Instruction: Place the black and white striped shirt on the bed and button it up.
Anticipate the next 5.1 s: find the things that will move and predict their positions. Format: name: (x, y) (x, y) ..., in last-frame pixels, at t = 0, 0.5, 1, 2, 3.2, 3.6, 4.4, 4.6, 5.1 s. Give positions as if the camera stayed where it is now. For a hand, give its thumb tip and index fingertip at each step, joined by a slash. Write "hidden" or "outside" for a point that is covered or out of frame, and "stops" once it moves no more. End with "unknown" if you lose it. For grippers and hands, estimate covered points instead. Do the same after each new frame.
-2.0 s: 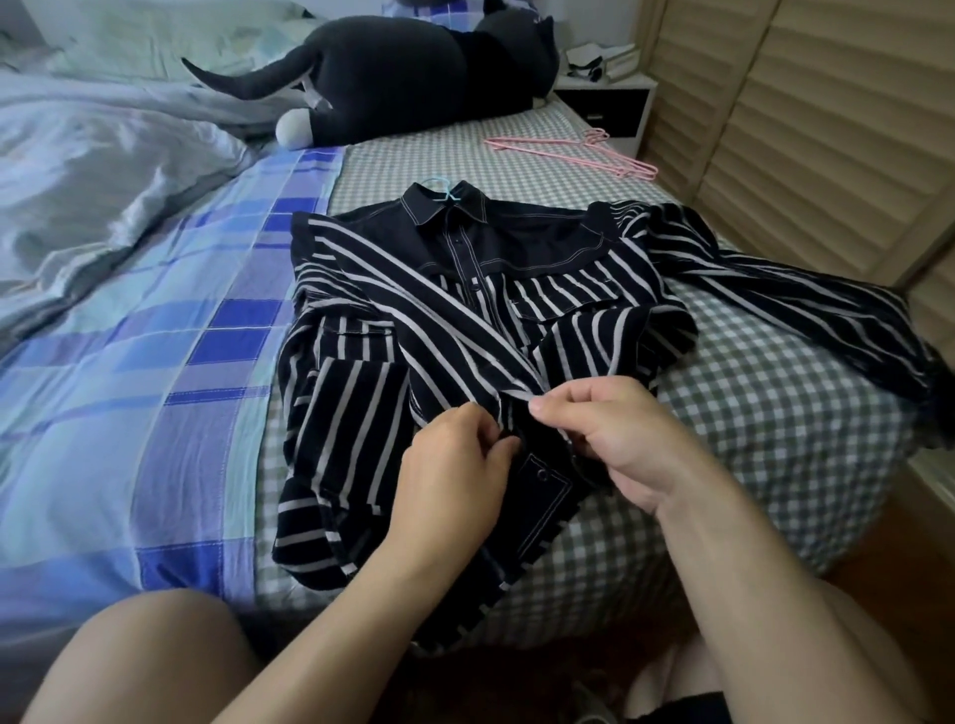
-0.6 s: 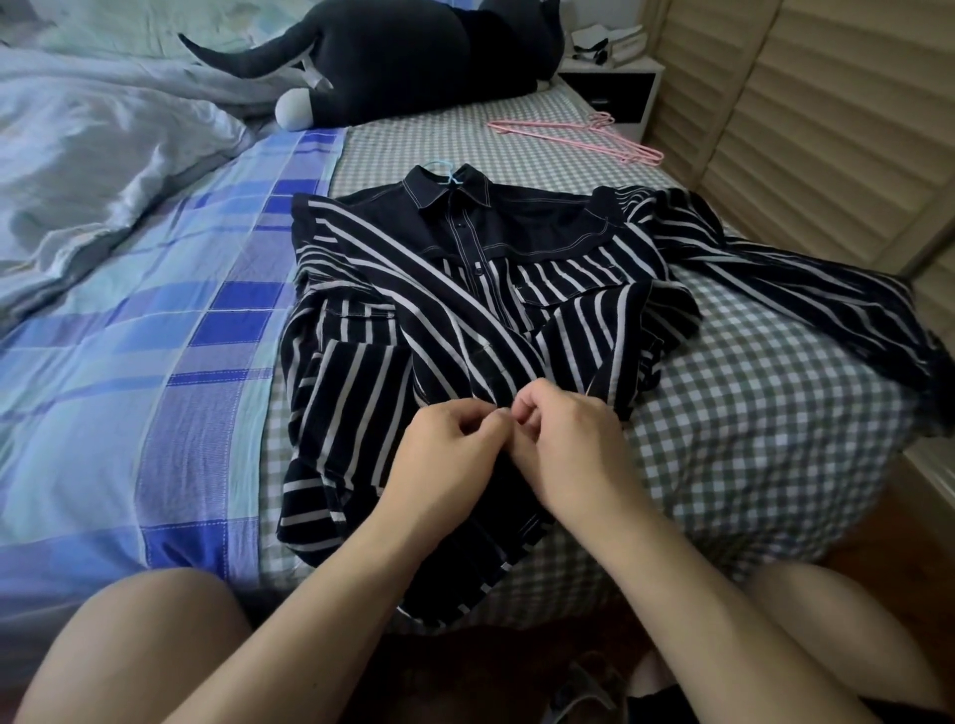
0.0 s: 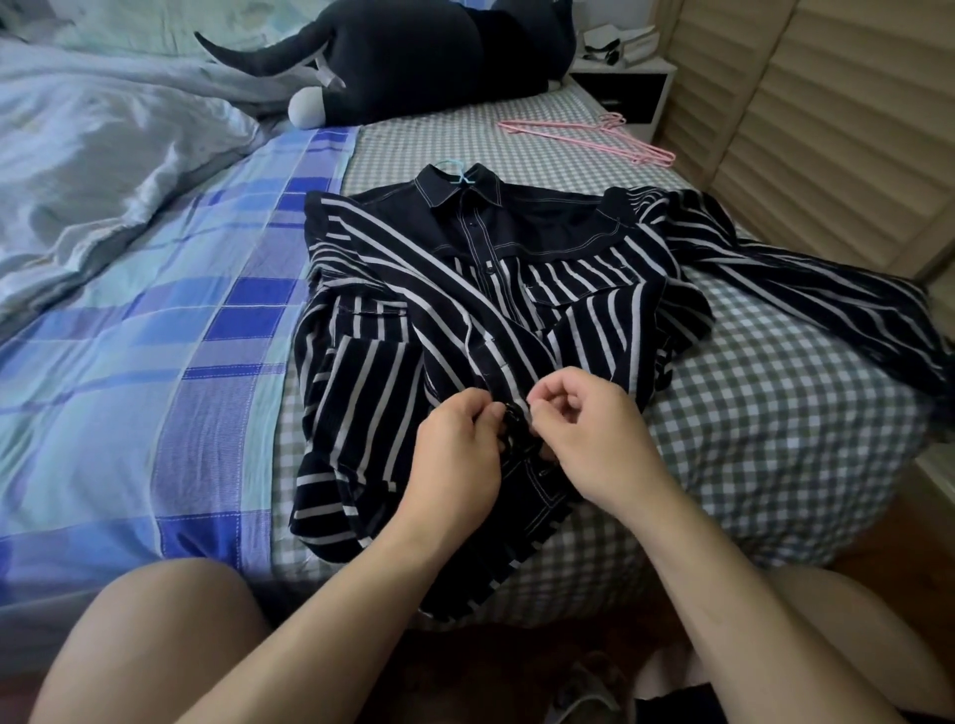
black and white striped shirt: (495, 331) (494, 334) (497, 333) (507, 323) (484, 334) (462, 331) (461, 339) stops
left hand: (492, 400)/(493, 437) (501, 415)/(496, 444) (509, 405)/(509, 415) (430, 304)/(412, 345) (407, 436)/(397, 409) (228, 393)/(264, 372) (310, 412)/(324, 435) (323, 413)/(332, 423) (311, 416)/(304, 441)
right hand: (532, 402)/(526, 406) (514, 418)/(515, 409) (529, 397)/(525, 385) (551, 352)/(539, 371) (431, 397)/(415, 387) (400, 396)/(393, 402) (348, 411)/(337, 408) (350, 405)/(326, 405) (347, 429)/(317, 418)

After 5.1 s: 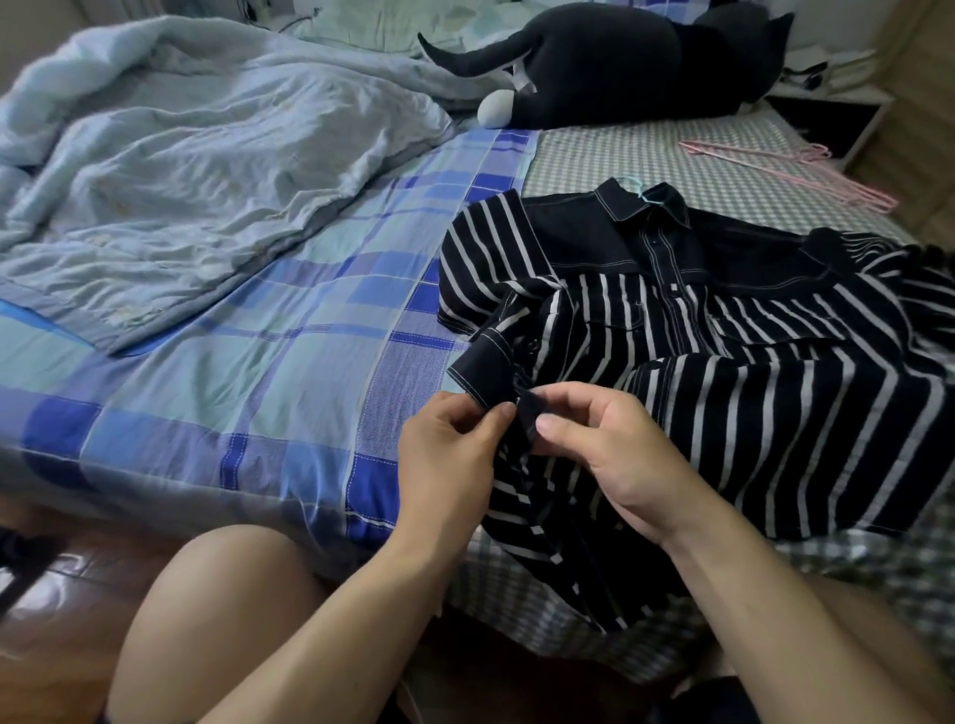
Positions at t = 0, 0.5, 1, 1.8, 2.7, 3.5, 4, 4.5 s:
black and white striped shirt: (679, 361) (677, 362) (676, 361) (683, 352) (696, 355) (706, 377) (749, 405) (690, 404)
left hand: (510, 400)/(504, 422) (504, 403)/(492, 450) (499, 403)/(469, 417) (479, 306)/(455, 290) (677, 346)/(666, 297) (777, 472)/(738, 472) (536, 311)/(542, 338) (531, 414)/(534, 417)
right hand: (540, 421)/(517, 404) (512, 416)/(524, 420) (520, 413)/(519, 421) (606, 384)/(609, 320) (855, 341)/(825, 323) outside (728, 427)/(637, 393) (792, 416)/(828, 378)

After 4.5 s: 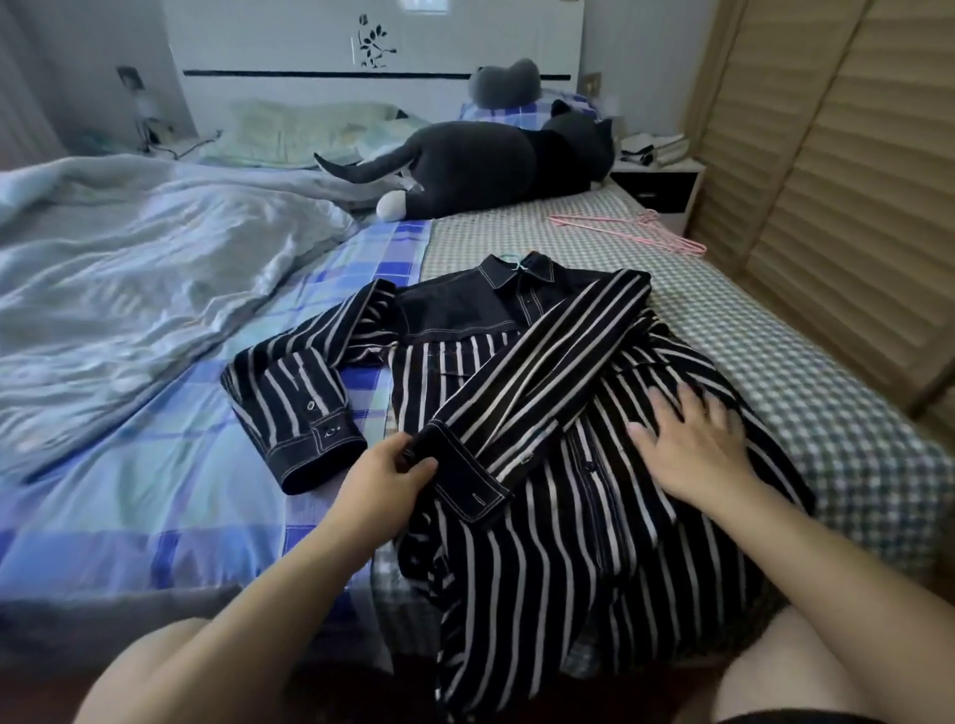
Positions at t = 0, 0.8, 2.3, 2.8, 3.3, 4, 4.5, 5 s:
black and white striped shirt: (560, 425) (551, 397) (524, 377) stops
left hand: (434, 456)/(437, 459) (386, 355)/(372, 364) (382, 419)/(386, 434) (388, 433)/(386, 436) (392, 420)/(380, 427) (381, 406)/(403, 417) (379, 428)/(398, 410) (399, 417)/(399, 406)
right hand: (637, 421)/(660, 387) (455, 407)/(451, 372) (420, 380)/(413, 370) (405, 432)/(409, 425) (437, 417)/(419, 400) (396, 415)/(402, 404) (419, 405)/(408, 408) (418, 404)/(412, 408)

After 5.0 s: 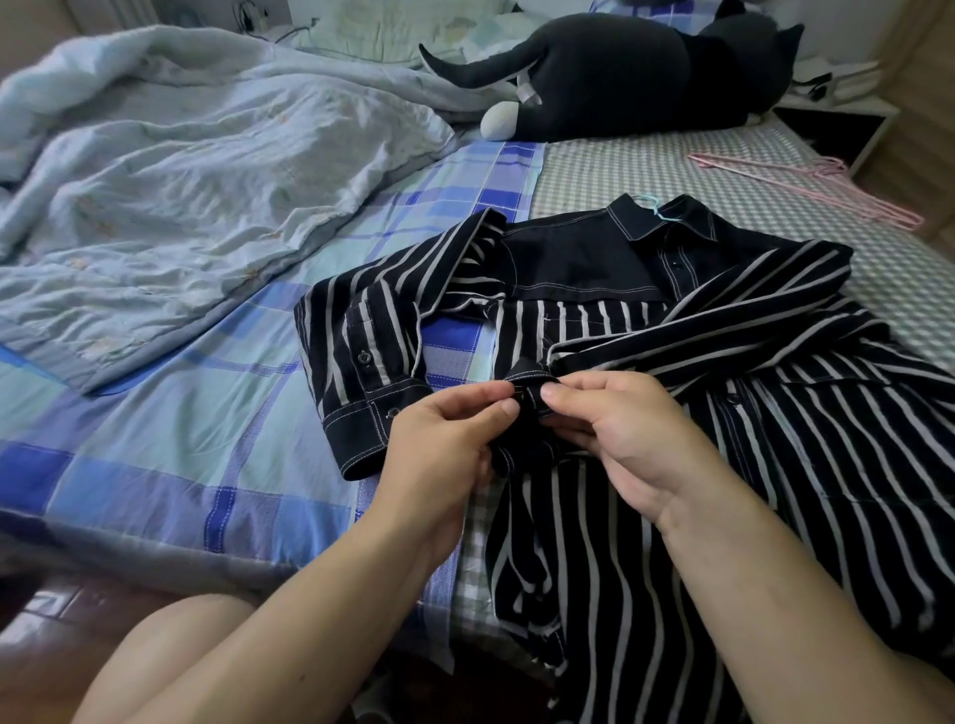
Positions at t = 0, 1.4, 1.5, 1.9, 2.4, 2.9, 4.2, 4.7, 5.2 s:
left hand: (515, 407)/(517, 392) (508, 408)/(512, 398) (506, 405)/(517, 401) (495, 401)/(460, 400) (481, 402)/(477, 387) (475, 411)/(469, 386) (532, 370)/(542, 373) (546, 370)/(553, 379) (552, 388)/(561, 375)
right hand: (542, 393)/(532, 396) (531, 411)/(523, 404) (523, 408)/(525, 412) (516, 405)/(518, 426) (618, 378)/(605, 364) (570, 378)/(561, 377) (571, 379)/(576, 362) (575, 370)/(577, 384) (574, 384)/(580, 392)

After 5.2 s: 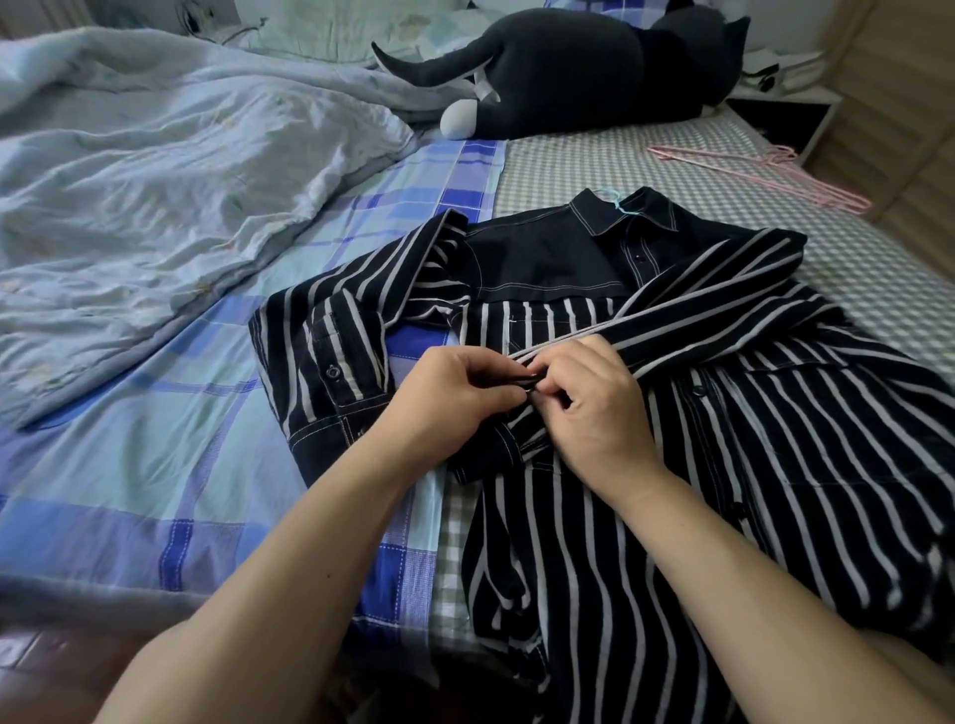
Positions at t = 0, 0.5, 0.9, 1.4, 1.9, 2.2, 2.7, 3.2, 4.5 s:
left hand: (520, 392)/(529, 378) (510, 391)/(521, 387) (514, 383)/(510, 381) (510, 376)/(505, 376) (516, 379)/(511, 380) (522, 386)/(517, 386) (522, 387)/(517, 384) (518, 388)/(512, 386) (537, 403)/(540, 396)
right hand: (543, 386)/(548, 395) (546, 391)/(546, 373) (542, 382)/(551, 362) (550, 392)/(544, 378) (533, 408)/(537, 388) (527, 403)/(532, 388) (531, 396)/(542, 394) (542, 387)/(531, 383) (534, 412)/(551, 396)

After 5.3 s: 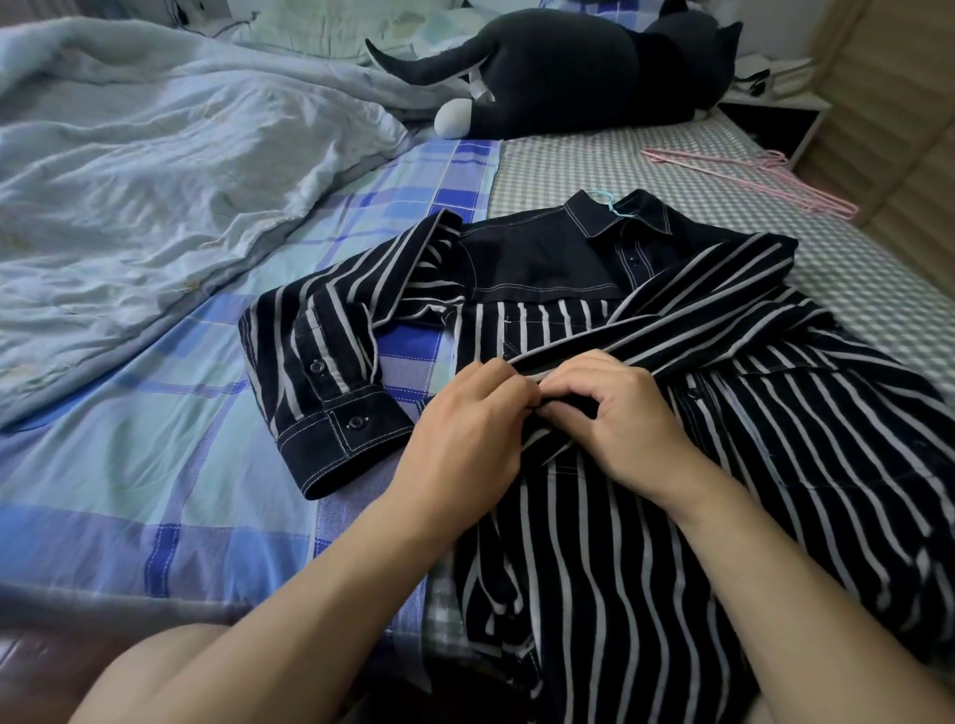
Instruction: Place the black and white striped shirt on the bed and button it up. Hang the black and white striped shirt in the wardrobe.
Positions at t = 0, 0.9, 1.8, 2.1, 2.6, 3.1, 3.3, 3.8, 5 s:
black and white striped shirt: (675, 391) (676, 392) (653, 408) (652, 410) (655, 410) (660, 394) (664, 393) hidden hidden
left hand: (509, 405)/(526, 400) (507, 395)/(528, 367) (527, 414)/(549, 407) (530, 410)/(539, 409) (552, 405)/(537, 422) (536, 299)/(526, 259) (523, 321)/(515, 284) outside unknown
right hand: (540, 408)/(531, 391) (547, 393)/(549, 398) (553, 413)/(547, 406) (551, 408)/(546, 404) (589, 406)/(583, 413) (699, 211)/(691, 202) (694, 247)/(688, 249) outside unknown

